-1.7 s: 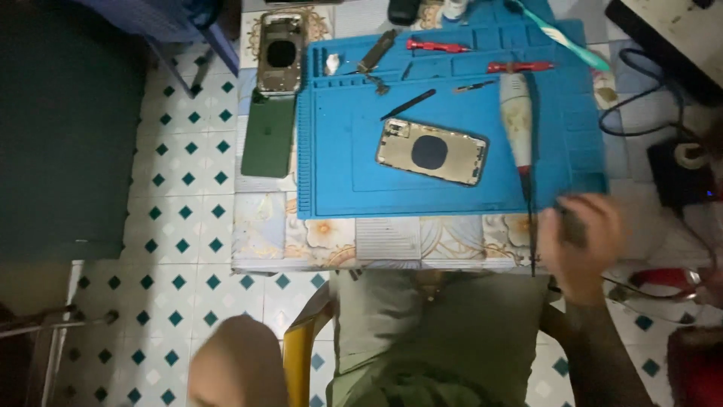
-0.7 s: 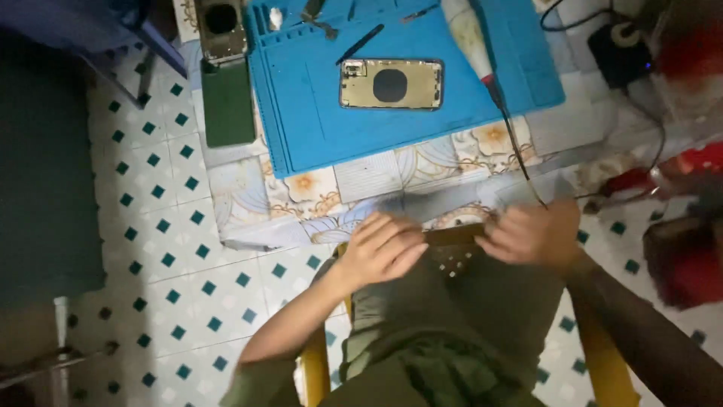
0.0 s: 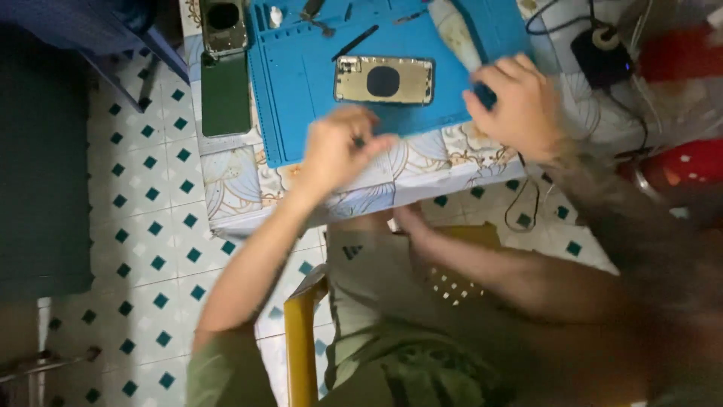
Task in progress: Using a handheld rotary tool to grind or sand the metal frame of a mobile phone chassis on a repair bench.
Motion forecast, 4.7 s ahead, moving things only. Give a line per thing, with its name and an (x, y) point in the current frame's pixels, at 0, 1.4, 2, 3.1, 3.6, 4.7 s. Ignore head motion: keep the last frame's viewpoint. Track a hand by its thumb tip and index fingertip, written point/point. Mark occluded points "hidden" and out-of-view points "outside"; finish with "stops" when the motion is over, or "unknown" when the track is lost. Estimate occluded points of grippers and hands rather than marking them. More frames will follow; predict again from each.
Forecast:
blue phone chassis with metal frame: (384, 80) (409, 93) (405, 82) (400, 83) (421, 96) (409, 93)
white corded rotary tool: (456, 36) (515, 59) (518, 76) (560, 176) (478, 133) (470, 146)
left hand: (386, 137)/(374, 155) (382, 89)/(381, 85) (356, 78)/(371, 70) (375, 87)/(374, 92) (386, 99)/(399, 84) (391, 106)/(389, 76)
right hand: (472, 91)/(475, 84) (522, 50)/(503, 58) (525, 71)/(517, 41) (555, 139)/(522, 150) (472, 163)/(464, 134) (457, 176)/(455, 135)

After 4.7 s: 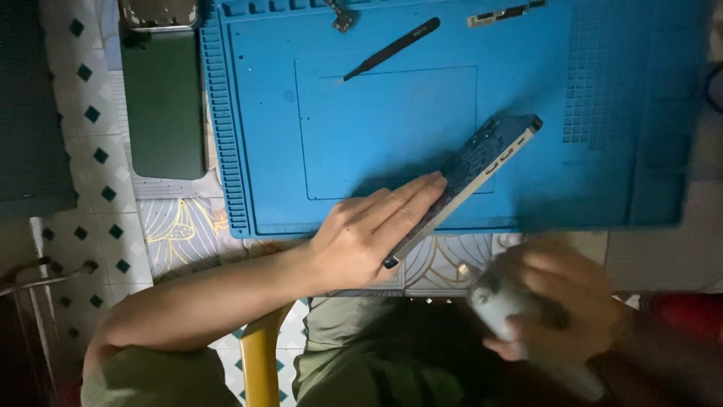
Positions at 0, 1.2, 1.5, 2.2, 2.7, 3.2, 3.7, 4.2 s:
left hand: (427, 235)/(436, 185) (426, 231)/(437, 187) (429, 236)/(436, 187) (418, 229)/(437, 187) (424, 233)/(437, 186) (421, 231)/(436, 186) stops
right hand: (494, 322)/(512, 290) (488, 329)/(517, 310) stops

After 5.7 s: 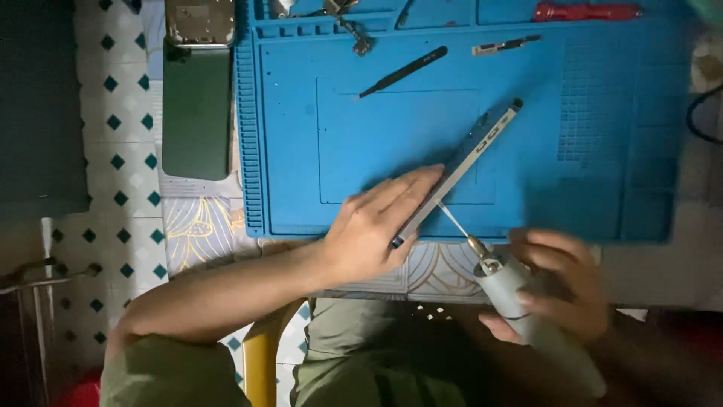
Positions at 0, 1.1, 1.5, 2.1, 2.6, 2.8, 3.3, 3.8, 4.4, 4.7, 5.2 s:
white corded rotary tool: (533, 320) (528, 330) (522, 331) (527, 328) (523, 329) (524, 329) (528, 328) (529, 321) (523, 329) stops
right hand: (478, 319)/(514, 294) (479, 325)/(503, 296) (473, 330)/(499, 302) (479, 328)/(503, 299) (478, 328)/(503, 299) (478, 326)/(503, 296) (480, 323)/(507, 295) (482, 317)/(511, 291) (474, 325)/(499, 298) (467, 334)/(493, 308) (469, 331)/(496, 304)

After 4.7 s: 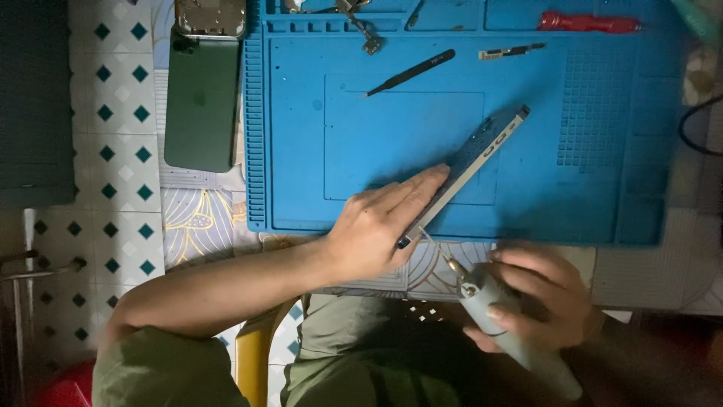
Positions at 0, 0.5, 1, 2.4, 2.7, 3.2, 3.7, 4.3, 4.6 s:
right hand: (466, 332)/(494, 306) (468, 330)/(496, 302) (464, 334)/(491, 309) (460, 339)/(487, 318) (460, 337)/(488, 316) (459, 338)/(485, 316) (462, 341)/(486, 319) stops

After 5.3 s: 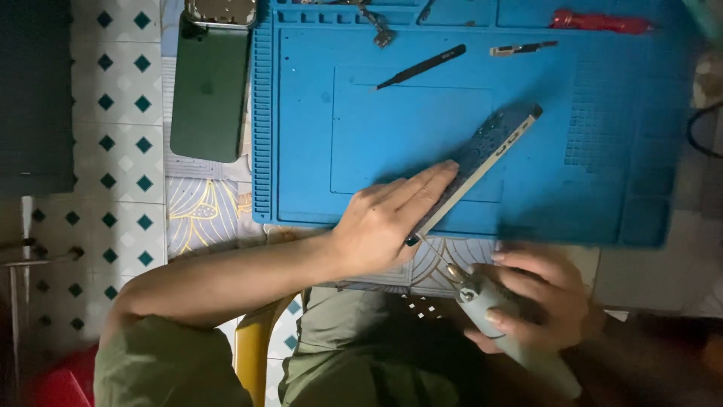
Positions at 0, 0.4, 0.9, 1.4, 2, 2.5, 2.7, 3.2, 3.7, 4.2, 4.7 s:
left hand: (423, 218)/(449, 171) (429, 229)/(449, 171) (426, 229)/(449, 172) (425, 221)/(448, 171) (424, 219)/(450, 172) (433, 225)/(450, 171) (429, 223)/(450, 171) (435, 224)/(451, 171) (434, 226)/(451, 172) stops

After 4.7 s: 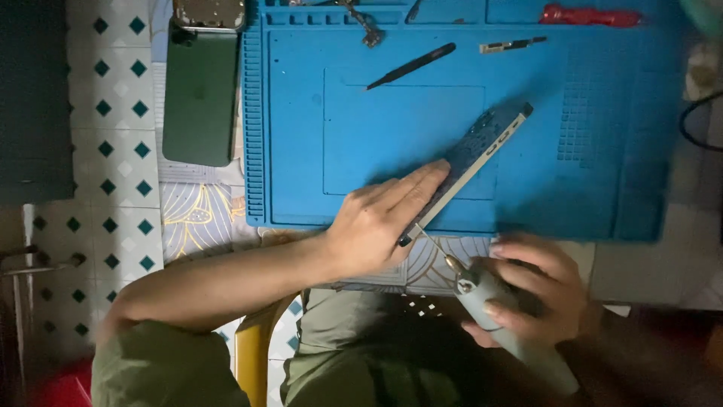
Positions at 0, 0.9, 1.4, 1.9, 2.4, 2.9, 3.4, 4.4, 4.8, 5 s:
right hand: (465, 329)/(493, 306) (465, 328)/(493, 306) (464, 327)/(494, 307) (468, 326)/(497, 302) (469, 325)/(499, 301) (469, 326)/(498, 304) (467, 321)/(498, 301) (464, 314)/(493, 296) (462, 320)/(494, 299) (464, 309)/(496, 300)

